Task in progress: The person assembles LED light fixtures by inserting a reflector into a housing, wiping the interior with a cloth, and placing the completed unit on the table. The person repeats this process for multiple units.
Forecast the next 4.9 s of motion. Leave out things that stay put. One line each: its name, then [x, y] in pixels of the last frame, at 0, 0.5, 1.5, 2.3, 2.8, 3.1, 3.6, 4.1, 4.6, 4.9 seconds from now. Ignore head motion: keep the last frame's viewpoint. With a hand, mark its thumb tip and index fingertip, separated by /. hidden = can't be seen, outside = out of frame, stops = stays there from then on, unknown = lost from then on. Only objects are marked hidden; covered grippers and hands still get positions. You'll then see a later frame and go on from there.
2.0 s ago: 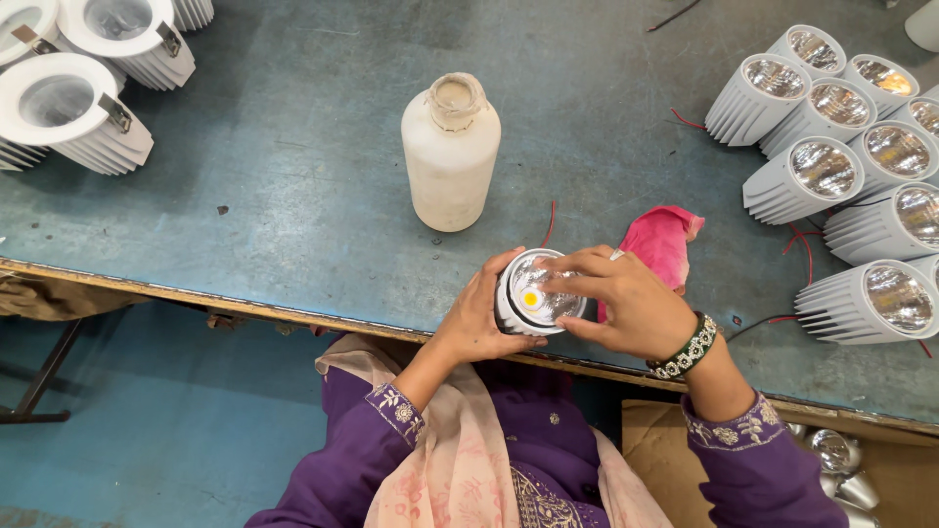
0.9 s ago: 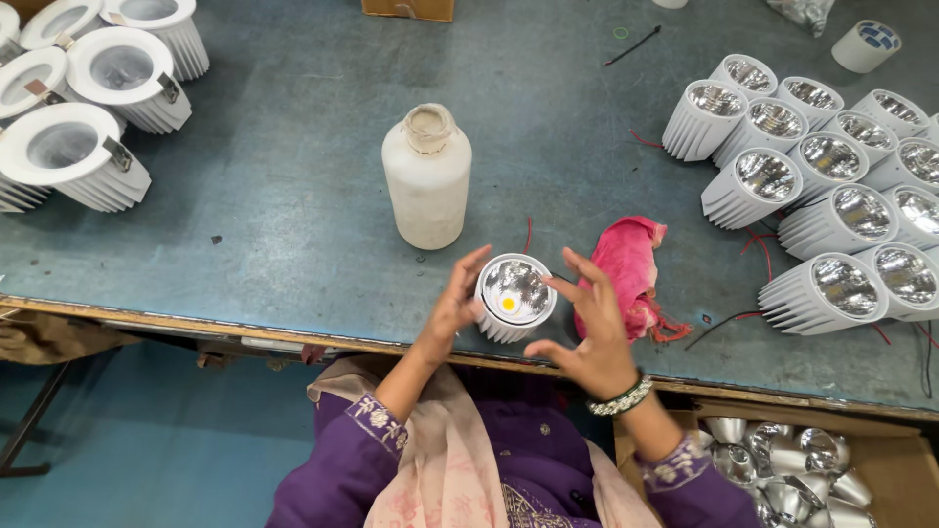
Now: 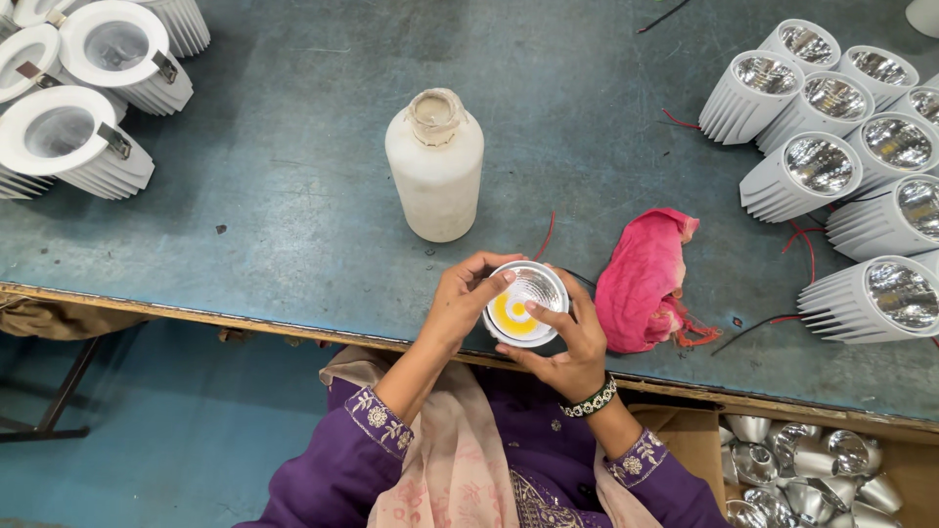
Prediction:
white LED fixture with reflector: [525, 304] [522, 294] outside outside stops
white LED fixture with reflector: [873, 301] [873, 301] [873, 301] [873, 301] [873, 301] [873, 301] [872, 269] [899, 273] stops
left hand: [510, 275]/[520, 264] [474, 256]/[490, 238] [523, 319]/[524, 305] [524, 308]/[522, 297] [518, 309]/[514, 296] [510, 313]/[506, 301] [505, 321]/[503, 310] [512, 325]/[513, 311] [514, 327]/[517, 309] [660, 392]/[669, 287]
right hand: [500, 346]/[528, 304] [496, 339]/[538, 287] outside outside outside outside [804, 284]/outside [834, 298]/outside [878, 301]/outside outside

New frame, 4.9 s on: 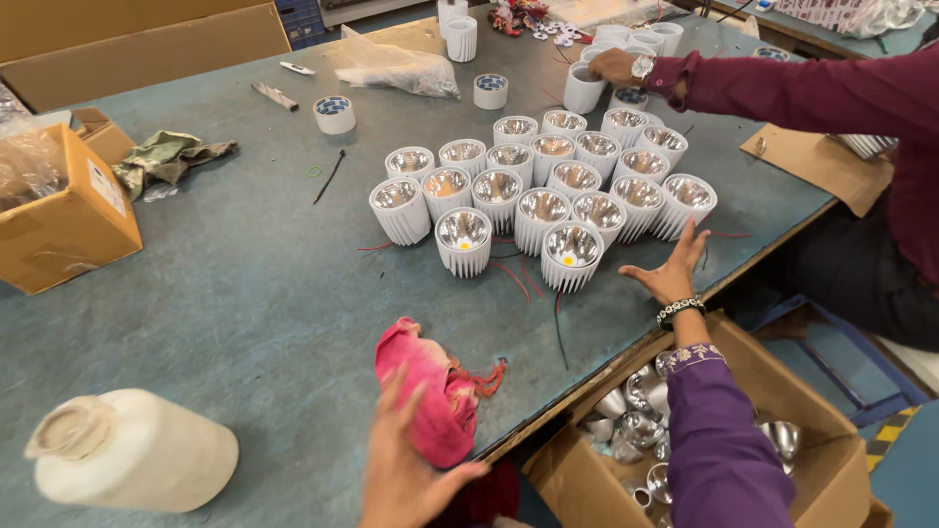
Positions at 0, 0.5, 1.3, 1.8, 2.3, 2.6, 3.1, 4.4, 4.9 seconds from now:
white LED fixture with reflector: [684, 204] [691, 171] [680, 147] [678, 165] stops
white LED fixture with reflector: [571, 255] [583, 236] [573, 197] [566, 206] stops
white LED fixture with reflector: [599, 217] [606, 199] [604, 172] [600, 182] stops
white LED fixture with reflector: [635, 205] [647, 181] [641, 163] [643, 181] stops
white LED fixture with reflector: [541, 217] [552, 197] [549, 162] [548, 174] stops
pink cloth: [430, 392] [430, 392] [430, 392] [430, 392] [427, 402] [433, 394] [398, 408] [331, 480] [331, 476]
left hand: [476, 470]/[415, 389] [604, 262]/[573, 191] [590, 225]/[559, 161] [536, 314]/[519, 261] [338, 477]/[310, 462] [353, 499]/[329, 484] [348, 510]/[329, 492] [332, 514]/[311, 489] [336, 512]/[317, 487]
right hand: [619, 269]/[700, 215] [615, 232]/[697, 174] [621, 208]/[679, 148] [607, 219]/[656, 173] [443, 394]/[447, 351] [427, 382]/[428, 362] [393, 398]/[390, 382] [381, 490]/[385, 482] [394, 479]/[416, 479]

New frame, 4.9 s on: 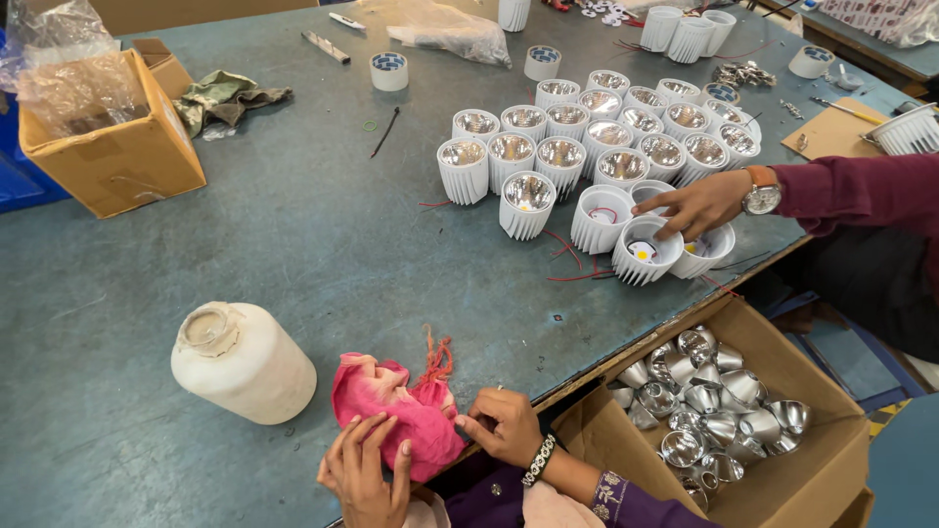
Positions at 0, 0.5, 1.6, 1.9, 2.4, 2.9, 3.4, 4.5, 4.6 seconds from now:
pink cloth: [396, 414] [397, 413] [395, 409] [396, 408] [399, 407] [362, 414] stops
bunch of white ribbed housings: [631, 226] [631, 226] [629, 230] [625, 231] [595, 252] [587, 246] [584, 257] [335, 271] [335, 271]
white ribbed LED housing: [646, 251] [646, 251] [638, 258] [632, 258] [601, 279] [600, 277] [595, 291] [360, 296] [360, 296]
white ribbed LED housing: [704, 249] [704, 249] [704, 249] [704, 249] [704, 249] [704, 249] [650, 348] [404, 427] [426, 383]
left hand: [407, 443]/[390, 419] [408, 444]/[392, 420] [414, 443]/[401, 425] [410, 446]/[399, 429] [417, 447]/[405, 429] [616, 391]/[601, 339] [622, 360]/[623, 369] [392, 465]/[393, 445] [413, 413]/[408, 405]
right hand: [459, 419]/[477, 422] [459, 419]/[472, 421] [653, 238]/[623, 209] [638, 230]/[617, 220] [610, 255]/[586, 238] [598, 256]/[585, 237] [581, 274]/[572, 253] [476, 321]/[469, 319] [509, 326]/[501, 326]

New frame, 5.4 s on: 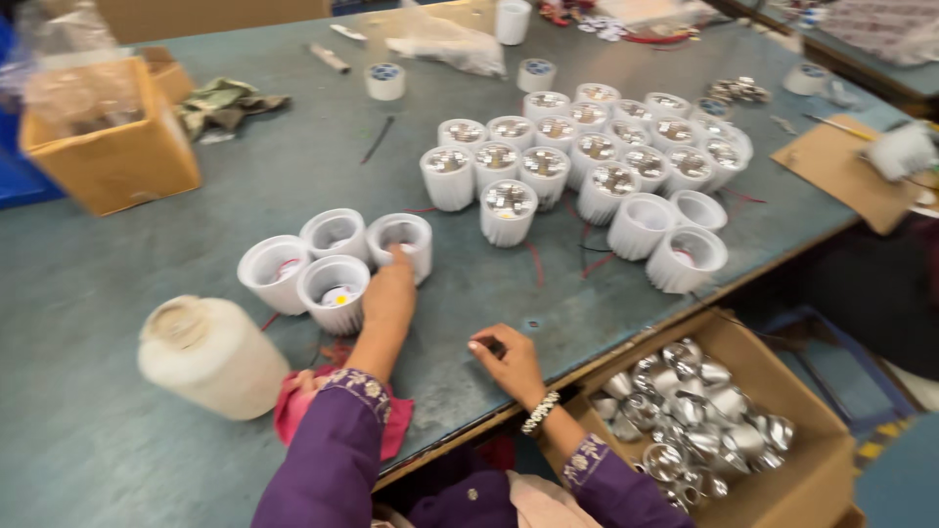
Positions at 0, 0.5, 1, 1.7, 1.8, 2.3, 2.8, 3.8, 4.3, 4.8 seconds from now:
pink cloth: [340, 411] [319, 424] [273, 448] [282, 453] [281, 453] [287, 457] [279, 452] [359, 408] [396, 441] [368, 464]
white ribbed LED housing: [401, 246] [350, 202] stops
bunch of white ribbed housings: [672, 235] [672, 235] [666, 240] [480, 320] [445, 310] [420, 246] [393, 245] stops
left hand: [418, 271]/[399, 242] [370, 435]/[369, 415] [346, 447]/[340, 441] [351, 459]/[347, 451] [351, 460]/[347, 452] [362, 482]/[352, 473] [336, 478]/[333, 477] [269, 459]/[218, 435] [304, 425]/[317, 434] [306, 430]/[324, 434]
right hand: [474, 345]/[476, 341] [599, 265]/[600, 255] [669, 256]/[654, 239] [494, 323]/[473, 320] [460, 313]/[440, 312] [424, 244]/[406, 238] [391, 307]/[383, 277] [390, 388]/[385, 385] [425, 388]/[408, 394] [403, 411]/[390, 380]

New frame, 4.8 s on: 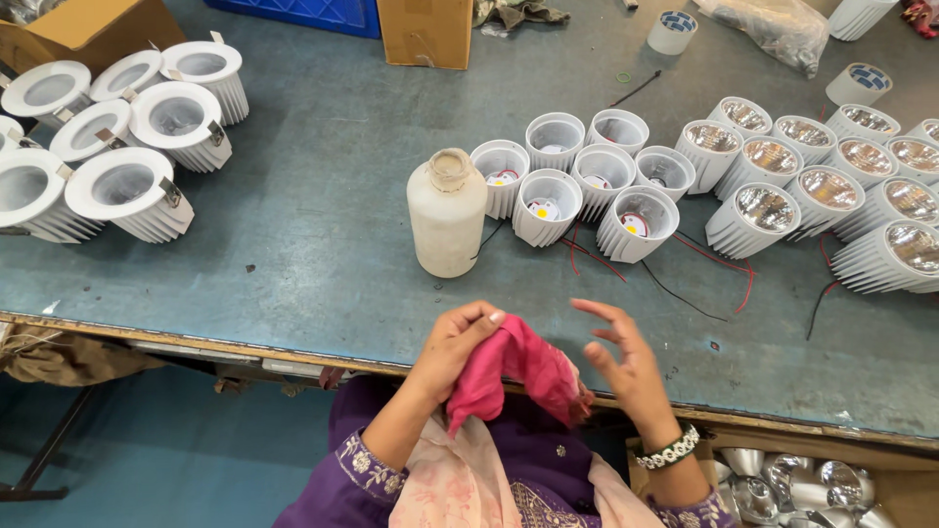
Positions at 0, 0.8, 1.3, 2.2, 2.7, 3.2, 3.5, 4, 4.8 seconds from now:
pink cloth: [516, 373] [526, 380] [517, 387] [531, 368] [558, 399] [569, 388] [584, 378] [575, 391] [589, 377]
white plastic bottle: [446, 214] [446, 214] [446, 214] [446, 214] [446, 214] [503, 259] [507, 283] [488, 258] [509, 296]
left hand: [497, 315]/[507, 327] [507, 361]/[519, 325] [495, 348]/[500, 312] [539, 418]/[539, 402] [481, 302]/[419, 243] [498, 286]/[466, 214] [503, 312]/[501, 254] [482, 275]/[526, 268] [499, 335]/[479, 254]
right hand: [582, 348]/[577, 316] [572, 348]/[568, 293] [550, 358]/[544, 348] [566, 364]/[546, 341] [607, 337]/[578, 328] [585, 342]/[585, 311] [594, 343]/[588, 323] [568, 355]/[566, 324] [600, 329]/[583, 317]

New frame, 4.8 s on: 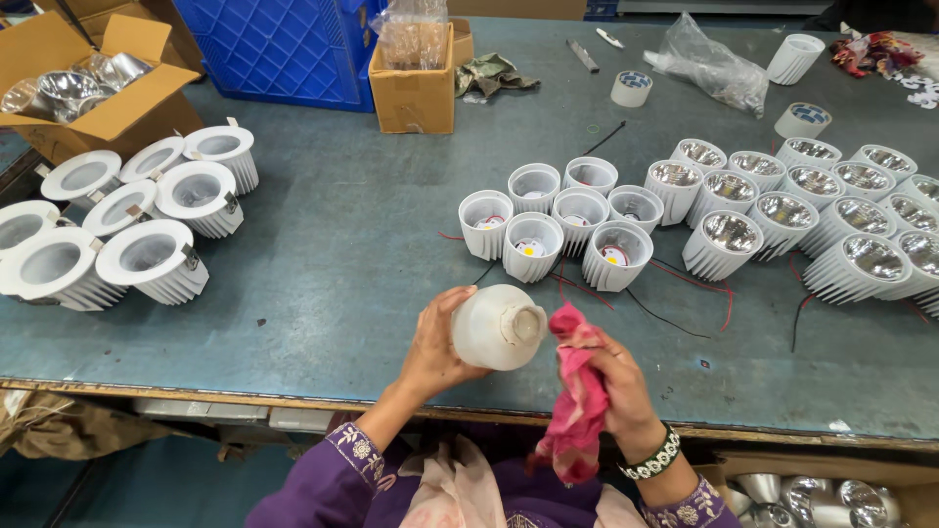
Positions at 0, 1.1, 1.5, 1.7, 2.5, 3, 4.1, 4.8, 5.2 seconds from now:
pink cloth: [575, 396] [577, 396] [569, 397] [572, 395] [607, 396] [536, 372] [539, 386] stops
white plastic bottle: [496, 327] [365, 259] stops
white ribbed LED housing: [531, 246] [531, 246] [530, 239] [533, 239] [514, 336] [523, 339] stops
left hand: [491, 366]/[466, 290] [467, 328]/[420, 281] [547, 272]/[490, 231] [549, 270]/[501, 231] [526, 389]/[493, 304] [539, 385]/[512, 316] [539, 392]/[514, 319] stops
right hand: [581, 350]/[564, 340] [593, 342]/[580, 335] [588, 349]/[572, 343] [591, 351]/[573, 349] [617, 345]/[616, 343] [523, 364]/[520, 346] [527, 391]/[525, 363] [524, 379]/[533, 357] [527, 370]/[528, 348]

